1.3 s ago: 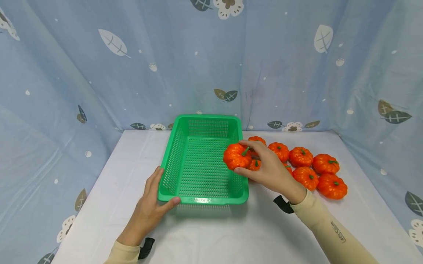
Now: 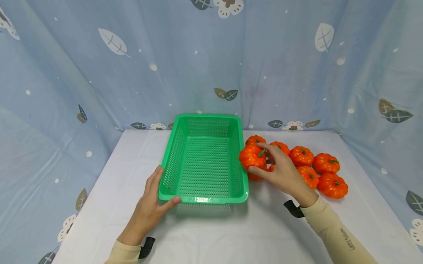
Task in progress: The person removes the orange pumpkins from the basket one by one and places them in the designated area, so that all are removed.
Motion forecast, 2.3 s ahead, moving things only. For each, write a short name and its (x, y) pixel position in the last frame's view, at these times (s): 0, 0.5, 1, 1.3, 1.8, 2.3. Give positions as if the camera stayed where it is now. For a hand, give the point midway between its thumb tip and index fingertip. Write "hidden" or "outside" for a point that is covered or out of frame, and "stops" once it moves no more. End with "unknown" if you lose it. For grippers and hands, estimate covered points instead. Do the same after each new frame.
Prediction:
small orange pumpkin with green stem: (253, 158) (257, 161) (257, 164) (259, 168) (262, 182) (260, 188)
right hand: (252, 157) (257, 159) (257, 163) (259, 168) (262, 182) (258, 190)

